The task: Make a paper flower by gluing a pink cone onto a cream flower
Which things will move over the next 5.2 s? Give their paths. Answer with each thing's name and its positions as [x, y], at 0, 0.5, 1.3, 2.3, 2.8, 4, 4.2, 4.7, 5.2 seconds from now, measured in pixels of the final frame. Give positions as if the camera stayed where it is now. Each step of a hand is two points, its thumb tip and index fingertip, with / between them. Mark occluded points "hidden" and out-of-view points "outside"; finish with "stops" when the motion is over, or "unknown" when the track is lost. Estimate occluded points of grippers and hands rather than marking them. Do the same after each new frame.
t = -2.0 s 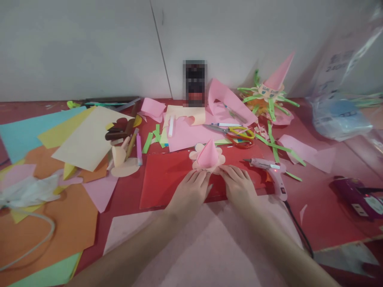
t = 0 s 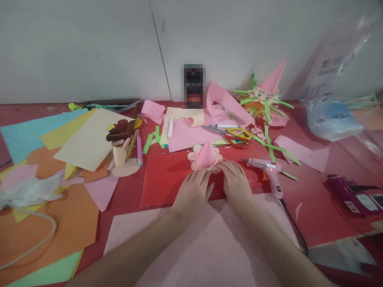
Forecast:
pink hot glue gun: [269, 170] [269, 170] [271, 170] [267, 169] [279, 166] [247, 173] [245, 172] stops
left hand: [211, 185]/[212, 176] [209, 138]/[216, 137] [204, 134]/[205, 133] [204, 176]/[202, 172] [197, 171]/[203, 170] [210, 169]/[211, 169] stops
right hand: [228, 176]/[216, 167] [289, 186]/[293, 174] [277, 183]/[278, 175] [262, 176]/[273, 175] [270, 174]/[284, 174] [243, 185]/[254, 179] [242, 184]/[252, 178] [243, 184]/[249, 178] [245, 185]/[249, 178]

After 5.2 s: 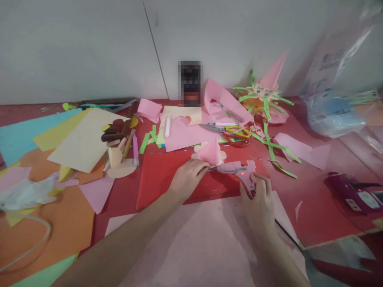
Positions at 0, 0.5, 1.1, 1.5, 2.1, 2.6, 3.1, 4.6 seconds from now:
pink hot glue gun: [241, 171] [242, 171] [242, 171] [242, 171] [242, 171] [249, 172] [252, 172] [258, 171]
right hand: [244, 184]/[248, 177] [246, 186]/[248, 177] [236, 183]/[250, 177] [238, 183]/[250, 178] [244, 184]/[249, 178] [243, 184]/[256, 180] [245, 185]/[258, 181] [252, 183]/[263, 180]

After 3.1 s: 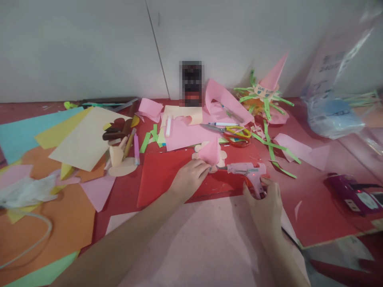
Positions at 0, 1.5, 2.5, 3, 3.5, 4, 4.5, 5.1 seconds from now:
pink hot glue gun: [252, 172] [258, 170] [261, 170] [263, 171] [252, 167] [247, 165] [250, 164] [254, 166]
right hand: [245, 185]/[258, 181] [252, 183]/[263, 180] [255, 183]/[266, 179] [256, 185]/[268, 181] [249, 180]/[259, 174] [248, 178]/[254, 173] [250, 179]/[256, 171] [249, 177]/[261, 174]

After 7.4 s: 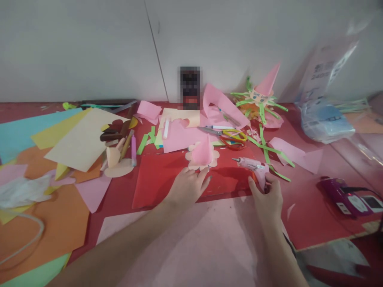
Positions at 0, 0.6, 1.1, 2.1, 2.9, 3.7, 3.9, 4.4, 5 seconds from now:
pink paper cone with cream flower base: [202, 155] [203, 154] [203, 154] [192, 153] [194, 155] [195, 154] stops
pink hot glue gun: [257, 168] [259, 169] [258, 169] [258, 169] [257, 168] [257, 170] [257, 169] [234, 169] [231, 168]
left hand: [207, 177]/[206, 169] [194, 171]/[195, 165] [194, 167]/[194, 163] [191, 171]/[196, 173] [190, 174]/[197, 173] [195, 174]/[197, 173] [195, 170]/[197, 171] [196, 167]/[200, 168] [197, 167]/[199, 167]
right hand: [251, 179]/[262, 178] [252, 179]/[263, 177] [251, 179]/[263, 177] [251, 180]/[263, 177] [251, 180]/[263, 177] [251, 180]/[262, 178] [250, 180]/[262, 177] [232, 182]/[241, 176] [233, 181]/[237, 175]

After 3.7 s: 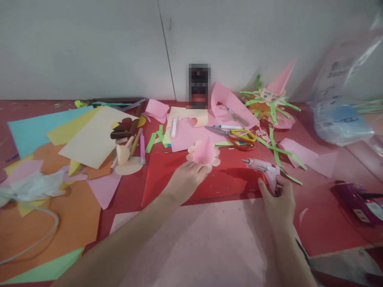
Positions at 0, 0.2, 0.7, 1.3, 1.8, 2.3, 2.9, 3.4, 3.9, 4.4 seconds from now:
pink hot glue gun: [267, 171] [267, 170] [243, 169] [241, 169] [244, 169] [238, 168] [237, 169] [241, 169] [277, 175] [278, 175]
left hand: [204, 173]/[205, 173] [203, 169]/[205, 171] [205, 166]/[208, 167] [206, 166]/[208, 166] [205, 167]/[208, 166] [205, 166]/[208, 166] [205, 166]/[208, 166] [205, 166]/[208, 166] [204, 177]/[213, 172] [201, 175]/[208, 173]
right hand: [261, 181]/[273, 179] [260, 181]/[272, 179] [241, 182]/[250, 176] [243, 182]/[247, 175] [241, 181]/[251, 176] [238, 181]/[245, 175] [239, 182]/[244, 175] [238, 183]/[248, 176] [266, 188]/[280, 186] [269, 187]/[282, 186]

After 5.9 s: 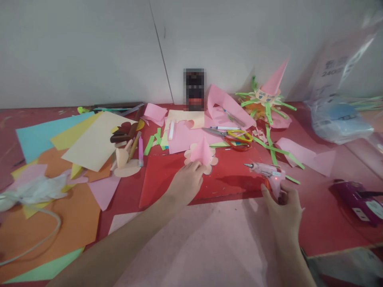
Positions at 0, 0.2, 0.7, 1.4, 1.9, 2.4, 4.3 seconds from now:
pink hot glue gun: [272, 175] [272, 175] [272, 175] [270, 175] [267, 175] [268, 173] [273, 147]
left hand: [197, 175]/[205, 171] [195, 174]/[204, 169] [190, 174]/[191, 167] [193, 172]/[197, 170] [193, 168]/[196, 168] [193, 153]/[192, 149] [195, 163]/[193, 150]
right hand: [263, 187]/[276, 186] [263, 187]/[276, 186] [263, 187]/[275, 187] [262, 187]/[274, 186] [259, 186]/[271, 185] [259, 186]/[272, 184] [275, 151]/[280, 149]

